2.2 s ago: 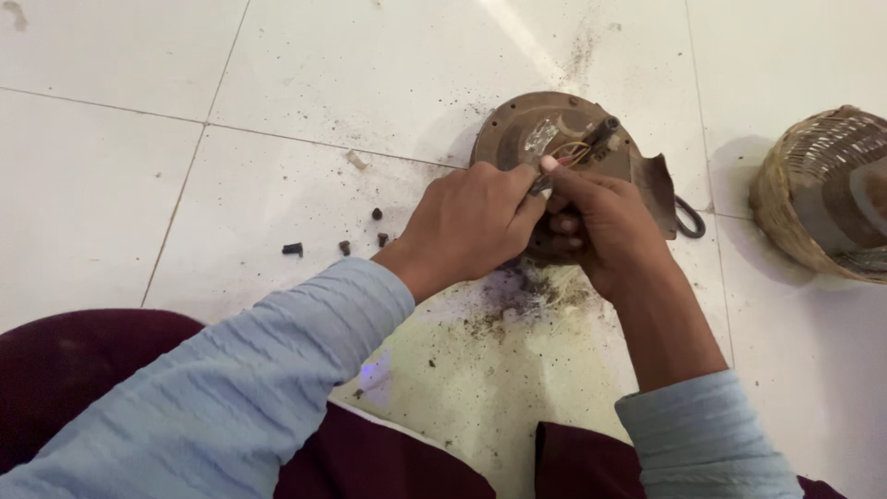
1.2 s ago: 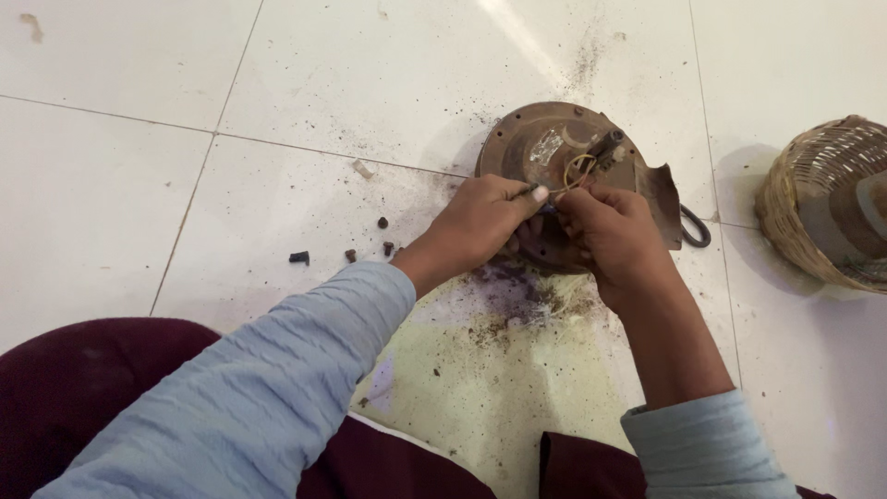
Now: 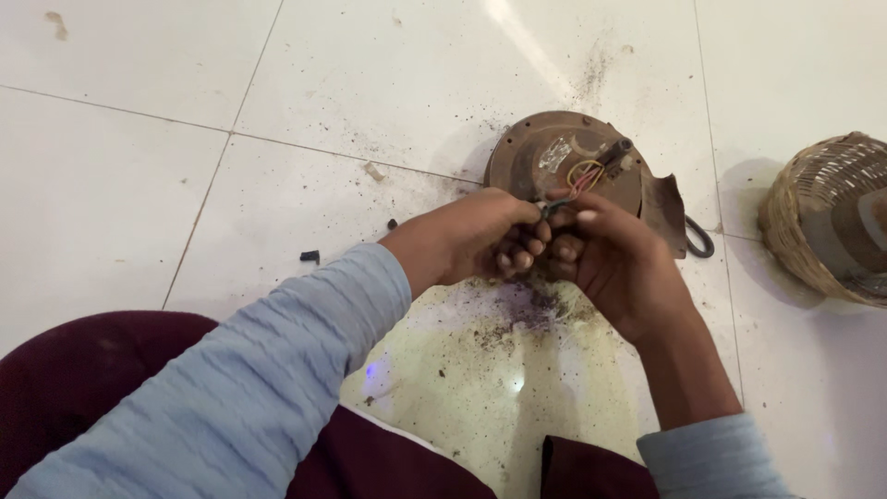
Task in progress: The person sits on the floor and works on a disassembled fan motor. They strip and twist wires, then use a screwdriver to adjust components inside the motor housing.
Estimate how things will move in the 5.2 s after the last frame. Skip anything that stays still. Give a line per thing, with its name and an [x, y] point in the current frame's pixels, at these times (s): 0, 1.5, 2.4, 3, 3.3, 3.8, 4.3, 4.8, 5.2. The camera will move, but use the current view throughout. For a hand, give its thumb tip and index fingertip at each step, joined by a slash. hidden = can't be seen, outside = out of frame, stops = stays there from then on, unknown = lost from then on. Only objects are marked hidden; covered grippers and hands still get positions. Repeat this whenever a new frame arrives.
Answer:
strip of black electrical tape: [552, 208] [552, 230] [538, 235] [529, 238] [540, 231] [537, 231] [543, 235] [544, 242] [533, 233]
left hand: [540, 216]/[541, 237] [557, 214]/[555, 215] [551, 210]/[539, 212] [538, 233]/[526, 241] [531, 250]/[522, 255] [526, 240]/[507, 246] [523, 229]/[508, 237] [522, 248]/[508, 255] [516, 236]/[501, 240]
right hand: [589, 221]/[559, 206] [556, 244]/[553, 253] [542, 264]/[540, 251] [579, 276]/[557, 252] [569, 210]/[556, 231] [548, 212]/[541, 232] [568, 223]/[563, 247] [569, 216]/[560, 238] [554, 221]/[556, 242]

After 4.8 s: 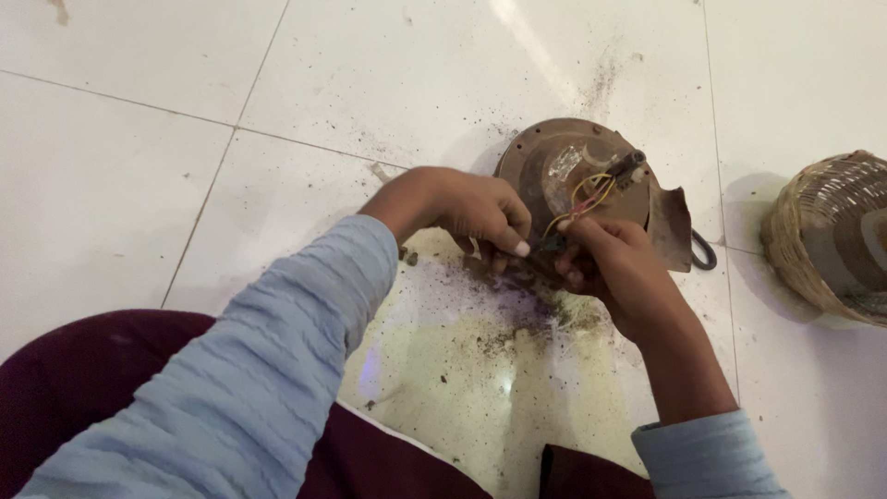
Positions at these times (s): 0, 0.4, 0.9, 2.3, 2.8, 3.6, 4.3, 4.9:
yellow and red motor wires: [589, 197] [587, 196] [593, 198] [580, 191] [577, 194] [571, 199] [572, 196] [578, 191]
strip of black electrical tape: [546, 247] [535, 238] [545, 237] [526, 229] [524, 230] [557, 263] [559, 281] [566, 291]
left hand: [523, 252]/[509, 258] [518, 240]/[503, 244] [521, 236]/[507, 243] [502, 225]/[487, 228] [502, 226]/[487, 228] [551, 298]/[533, 308] [535, 226]/[512, 266] [572, 223]/[569, 223]
right hand: [572, 222]/[562, 244] [557, 226]/[558, 248] [575, 230]/[564, 245] [558, 217]/[547, 234] [555, 239]/[551, 248] [580, 241]/[571, 252] [569, 260]/[564, 268] [565, 267]/[562, 265]

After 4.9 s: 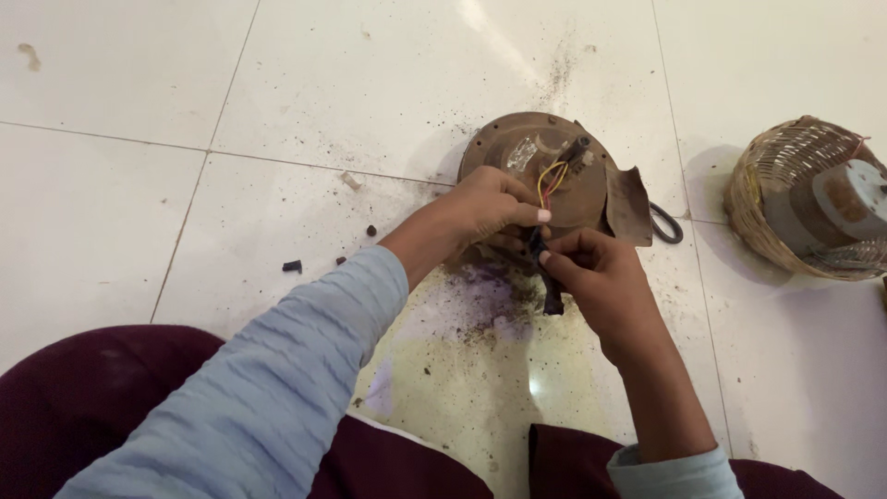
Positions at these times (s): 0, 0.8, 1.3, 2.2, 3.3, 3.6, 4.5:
yellow and red motor wires: [549, 182] [547, 184] [543, 187] [555, 188] [536, 196] [536, 196] [536, 185]
strip of black electrical tape: [547, 280] [511, 283] [496, 259] [502, 236] [533, 288] [576, 273] hidden
left hand: [547, 213]/[545, 215] [544, 239]/[517, 237] [510, 236]/[510, 240] [516, 234]/[514, 249] [548, 282]/[505, 294] [528, 244]/[482, 280] [527, 192]/[518, 218]
right hand: [544, 256]/[542, 255] [521, 263]/[524, 252] [566, 242]/[556, 237] [551, 216]/[538, 231] [572, 262]/[565, 269] [617, 257]/[613, 267] [535, 231]/[538, 190]

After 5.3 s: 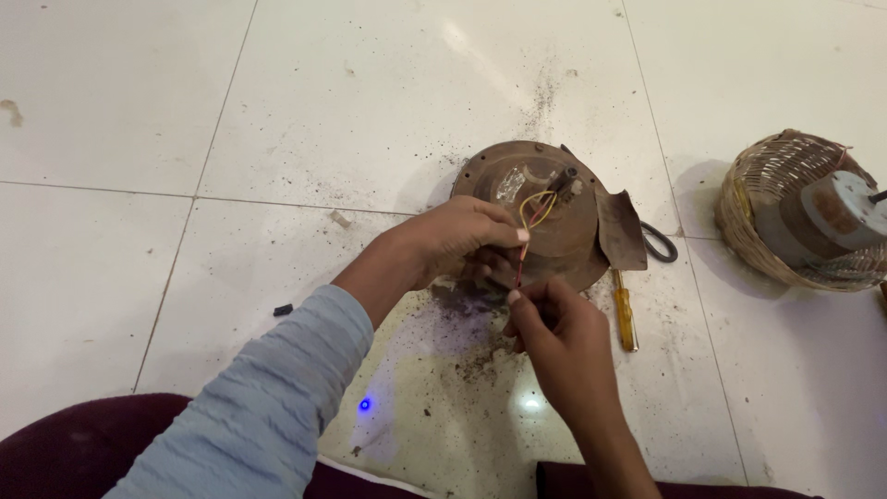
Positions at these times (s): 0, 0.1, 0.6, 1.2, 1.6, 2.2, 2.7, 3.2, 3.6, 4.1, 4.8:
yellow and red motor wires: [532, 216] [533, 217] [535, 216] [536, 215] [542, 222] [540, 223] [538, 219] [546, 223] stops
short red wire piece: [518, 280] [516, 281] [507, 281] [491, 280] [474, 272] hidden hidden [533, 264] [535, 265] [535, 265] [511, 303]
left hand: [524, 236]/[523, 247] [523, 244]/[523, 250] [527, 245]/[534, 262] [531, 238]/[521, 269] [524, 270]/[524, 276] [525, 272]/[523, 287] [518, 270]/[516, 292] [525, 263]/[521, 285] [525, 258]/[518, 283] [526, 262]/[515, 281] [529, 286]/[503, 285]
right hand: [512, 298]/[511, 309] [510, 297]/[503, 308] [503, 306]/[496, 334] [523, 270]/[531, 259] [536, 285]/[541, 293] [562, 277]/[536, 293] [541, 254]/[528, 270] [561, 257]/[553, 271] [570, 260]/[565, 268] [573, 255]/[566, 266] [567, 268]/[551, 279]

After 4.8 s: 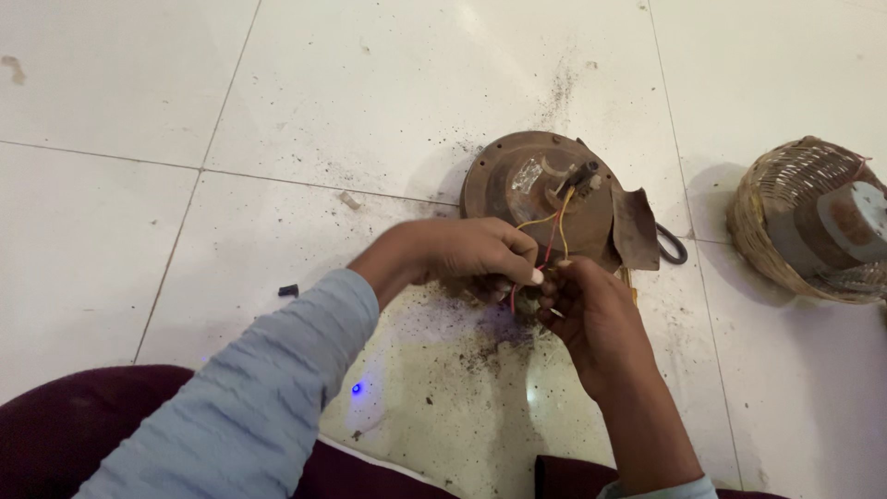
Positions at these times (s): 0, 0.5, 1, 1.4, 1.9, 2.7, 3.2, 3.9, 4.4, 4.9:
yellow and red motor wires: [557, 220] [542, 208] [536, 212] stops
short red wire piece: [514, 295] [520, 278] [524, 264] hidden hidden hidden hidden [523, 307] [512, 344] [505, 373]
left hand: [534, 279]/[507, 278] [538, 251]/[507, 284] [500, 259]/[489, 289] [529, 269]/[517, 305] [509, 266]/[489, 296] [518, 273]/[510, 249] [499, 257]/[501, 248] [517, 254]/[527, 278] [536, 247]/[526, 253] [501, 224]/[505, 243]
right hand: [573, 264]/[556, 274] [540, 226]/[523, 257] [528, 243]/[508, 251] [563, 212]/[538, 256] [531, 260]/[518, 265] [535, 269]/[517, 274] [544, 277]/[524, 240] [530, 241]/[526, 269] [528, 264]/[521, 280] [502, 325]/[497, 355]

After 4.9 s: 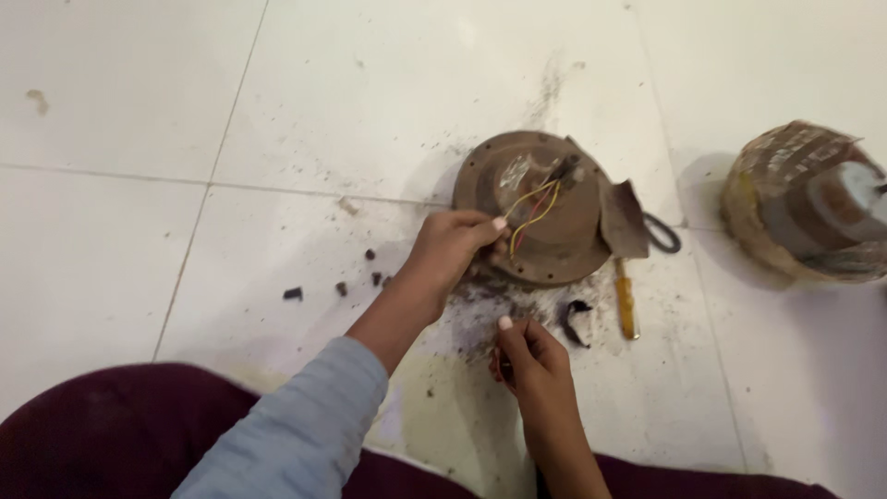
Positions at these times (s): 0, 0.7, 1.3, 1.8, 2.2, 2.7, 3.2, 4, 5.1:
short red wire piece: [503, 363] [539, 299] [530, 301] [482, 308] stops
left hand: [499, 224]/[504, 242] [480, 240]/[488, 237] [479, 220]/[468, 231] [504, 166]/[489, 202] [483, 167]/[483, 178] [494, 169]/[492, 181] [516, 169]/[494, 224] [495, 194]/[492, 205] [500, 211]/[490, 229]
right hand: [506, 323]/[503, 353] [565, 288]/[555, 305] [561, 263]/[554, 294] [531, 258]/[527, 298] [528, 269]/[527, 283] [522, 238]/[516, 275] [539, 254]/[532, 280] [558, 269]/[546, 260] [552, 227]/[551, 230]

